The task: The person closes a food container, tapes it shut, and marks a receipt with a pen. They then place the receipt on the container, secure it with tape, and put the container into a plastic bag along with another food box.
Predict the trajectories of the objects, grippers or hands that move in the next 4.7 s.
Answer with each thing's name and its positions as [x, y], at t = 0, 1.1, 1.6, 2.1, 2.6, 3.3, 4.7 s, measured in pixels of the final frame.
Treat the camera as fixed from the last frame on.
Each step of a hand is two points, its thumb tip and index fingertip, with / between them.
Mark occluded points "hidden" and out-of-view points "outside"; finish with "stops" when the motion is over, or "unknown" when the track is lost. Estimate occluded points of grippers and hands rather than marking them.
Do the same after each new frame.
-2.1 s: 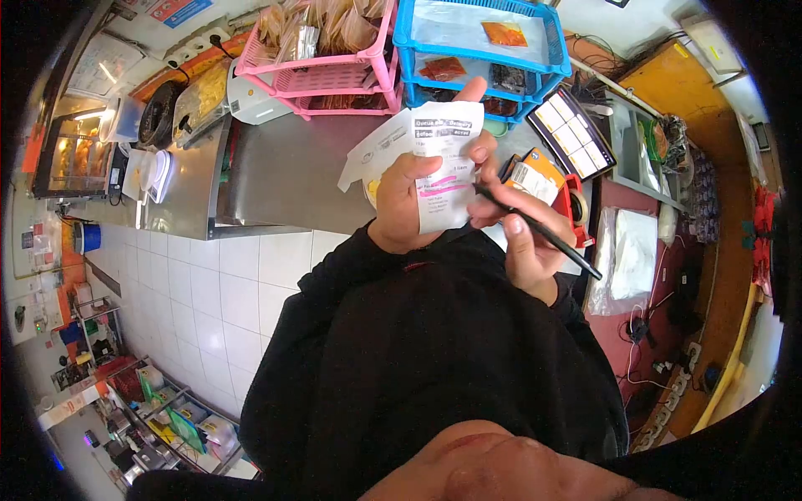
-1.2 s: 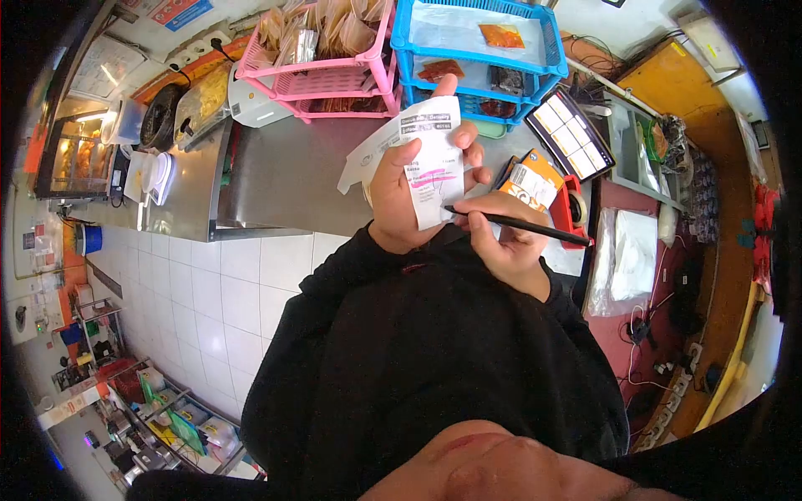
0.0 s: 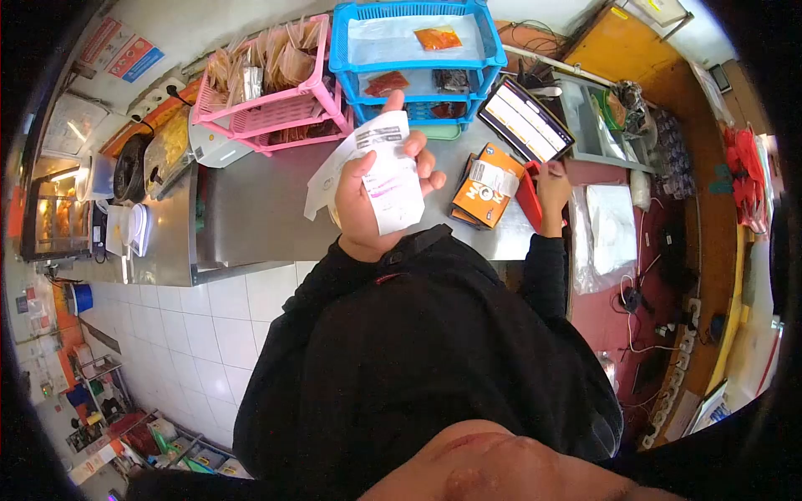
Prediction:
white receipt with pink highlight: [390, 173] [274, 84] [269, 82] [266, 87] [261, 84] [254, 76] [240, 89]
left hand: [367, 154]/[399, 98] [301, 77]/[282, 81] [281, 75]/[271, 77] [281, 78]/[270, 83] [278, 73]/[272, 80] [276, 78]/[266, 69] [257, 77]/[256, 82]
right hand: [546, 166]/[546, 167] [560, 164]/[569, 158] [565, 175]/[570, 170] [557, 170]/[560, 166] [549, 169]/[552, 166] [533, 160]/[533, 158] [525, 168]/[524, 167]

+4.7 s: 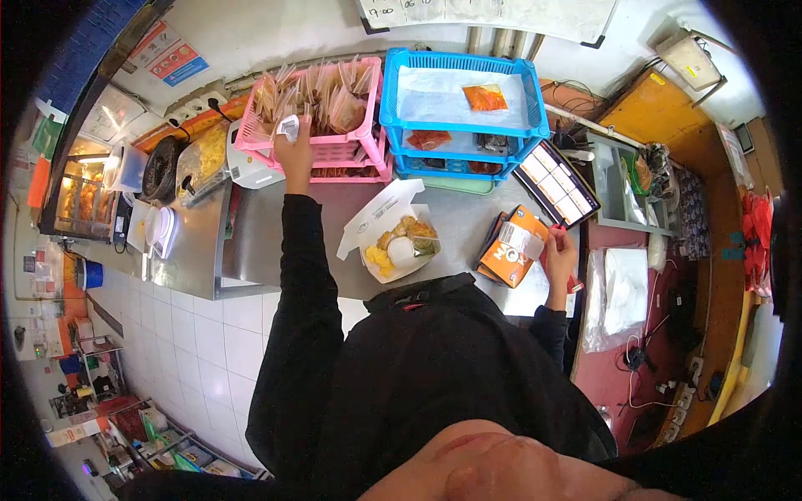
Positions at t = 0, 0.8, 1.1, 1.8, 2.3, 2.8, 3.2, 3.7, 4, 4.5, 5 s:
white receipt with pink highlight: [288, 127] [275, 123] [286, 136] [403, 220] [430, 234] [438, 246] [409, 226] [376, 205] [411, 241] [340, 181] [340, 160]
yellow-brown sauce packet: hidden [291, 110] [268, 105] [421, 242] hidden hidden hidden [413, 267] [419, 236] [372, 180] [313, 113]
green sauce packet: [425, 247] [425, 247] [425, 247] [425, 247] [425, 247] [425, 247] [425, 247] [425, 247] [426, 247] [386, 189] [335, 112]
left hand: [307, 117]/[305, 121] [283, 111]/[292, 109] [256, 115]/[275, 105] [411, 231]/[402, 210] [381, 190]/[474, 169] [388, 203]/[485, 180] unknown
right hand: [552, 235]/[551, 233] [548, 232]/[547, 230] [550, 234]/[549, 231] [554, 243]/[553, 240] [554, 238]/[553, 235] [553, 250]/[552, 248] [558, 245]/[549, 246] [560, 248]/[550, 247] [554, 251]/[546, 250] [547, 255]/[539, 254] [524, 260]/[516, 259]

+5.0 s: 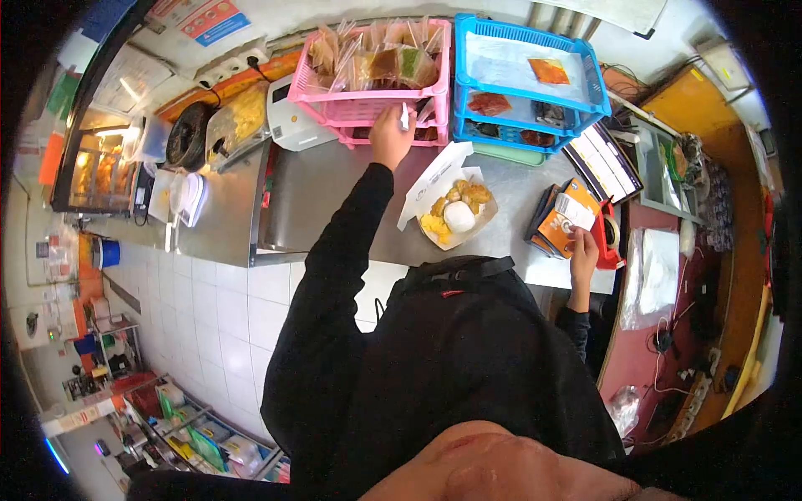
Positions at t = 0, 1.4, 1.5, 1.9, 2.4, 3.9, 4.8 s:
white receipt with pink highlight: [405, 118] [523, 210] [531, 212] [539, 203] [544, 192] [525, 178] [525, 178]
orange and blue katsu food box: [455, 209] [455, 209] [455, 209] [455, 209] [455, 209] [428, 221] [434, 223]
left hand: [413, 114]/[407, 111] [523, 181]/[593, 186] [537, 180]/[606, 189] [580, 218]/[609, 175] [531, 226]/[563, 183] [390, 221]/[391, 222] [394, 222]/[398, 222]
right hand: [582, 230]/[573, 229] [580, 263]/[561, 260] [565, 282]/[558, 276] [564, 273]/[564, 274] [568, 254]/[571, 256] [460, 206]/[461, 209] [462, 197]/[469, 201]

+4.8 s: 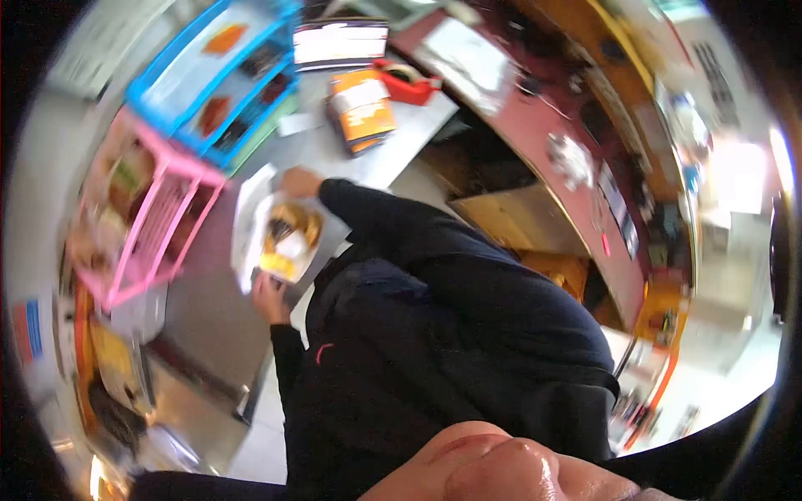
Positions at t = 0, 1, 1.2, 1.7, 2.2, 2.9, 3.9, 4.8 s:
orange and blue katsu food box: [286, 235] [293, 228] [289, 228] [295, 235] [296, 234] [290, 240] [301, 223] [329, 200]
left hand: [265, 273]/[267, 269] [262, 256]/[260, 255] [226, 249]/[213, 244] [286, 257]/[272, 251] [259, 250]/[270, 253] [301, 265]/[295, 228] [321, 241]/[283, 206] [352, 213]/[298, 196]
right hand: [278, 193]/[286, 189] [319, 199]/[325, 196] [307, 152]/[320, 135] [315, 222]/[311, 194] [316, 204]/[320, 209] [325, 247]/[280, 219] [321, 229]/[291, 213] [445, 92]/[452, 96]

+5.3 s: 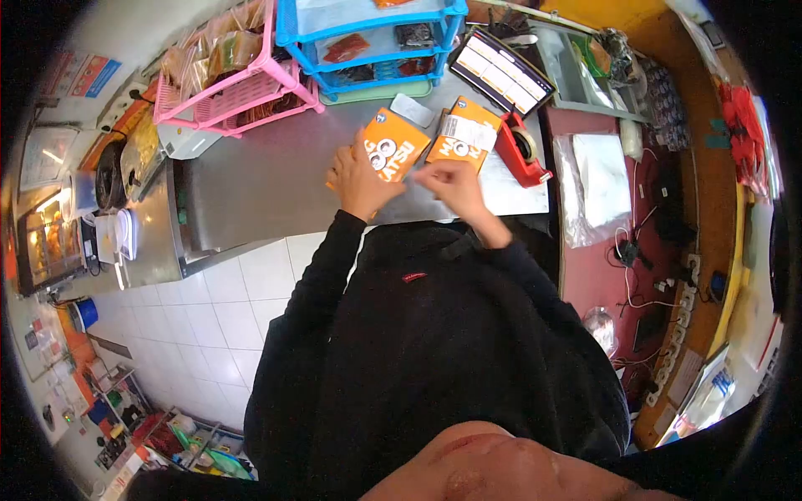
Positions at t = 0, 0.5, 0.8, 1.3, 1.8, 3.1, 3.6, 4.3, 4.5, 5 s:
white receipt with pink highlight: [412, 110] [412, 110] [412, 110] [421, 121] [402, 109] [381, 166] stops
orange and blue katsu food box: [381, 153] [379, 183] [374, 169] [365, 176] stops
strip of clear tape: hidden hidden hidden [544, 175] [539, 166] [490, 130] [389, 144] [386, 146] [390, 153] [384, 158]
left hand: [401, 184]/[359, 132] [364, 194]/[380, 179] [385, 200]/[363, 149] [421, 130]/[416, 104] [405, 116]/[405, 109] [368, 169]/[363, 164] [381, 179]/[365, 162] [381, 179]/[376, 153] [380, 184]/[375, 154] [383, 185]/[374, 158]
right hand: [418, 178]/[424, 182] [399, 169]/[416, 184] [507, 148]/[507, 149] [549, 164]/[545, 160] [542, 152]/[538, 153] [491, 126]/[494, 127] [389, 142]/[397, 138] [389, 142]/[398, 138] [391, 153]/[399, 149] [383, 169]/[390, 149]

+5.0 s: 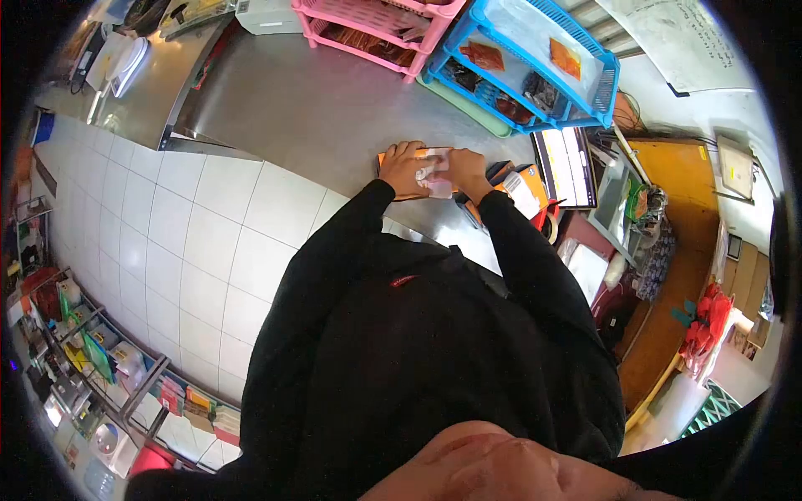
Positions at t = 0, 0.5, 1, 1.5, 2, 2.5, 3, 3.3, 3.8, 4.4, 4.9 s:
white receipt with pink highlight: [436, 173] [440, 172] [445, 166] [456, 186] stops
orange and blue katsu food box: [416, 174] [416, 174] [424, 172] [479, 204] stops
orange and blue food box with taped receipt: [519, 195] [519, 195] [519, 195] [517, 202] [514, 194] [516, 191] [517, 188] [517, 188] [514, 184] [525, 179] [538, 178]
blue and orange food box: [481, 201] [481, 201] [481, 201] hidden hidden hidden hidden hidden hidden [503, 200] [518, 199]
left hand: [429, 192]/[438, 163] [430, 192]/[442, 160] [431, 191]/[443, 161] [520, 225]/[534, 196] [516, 235]/[532, 192] [522, 237]/[530, 187] [525, 230]/[533, 184] [522, 234]/[536, 182] [519, 228]/[533, 176] [527, 195]/[528, 171] [557, 194]/[539, 184]
right hand: [435, 177]/[450, 163] [475, 162]/[484, 157] [435, 173]/[465, 153] [482, 244]/[476, 242] [503, 240]/[514, 230] [507, 233]/[513, 227] [510, 231]/[514, 223] [509, 231]/[513, 225] [510, 228]/[512, 224] [523, 214]/[528, 217] [557, 203]/[542, 193]

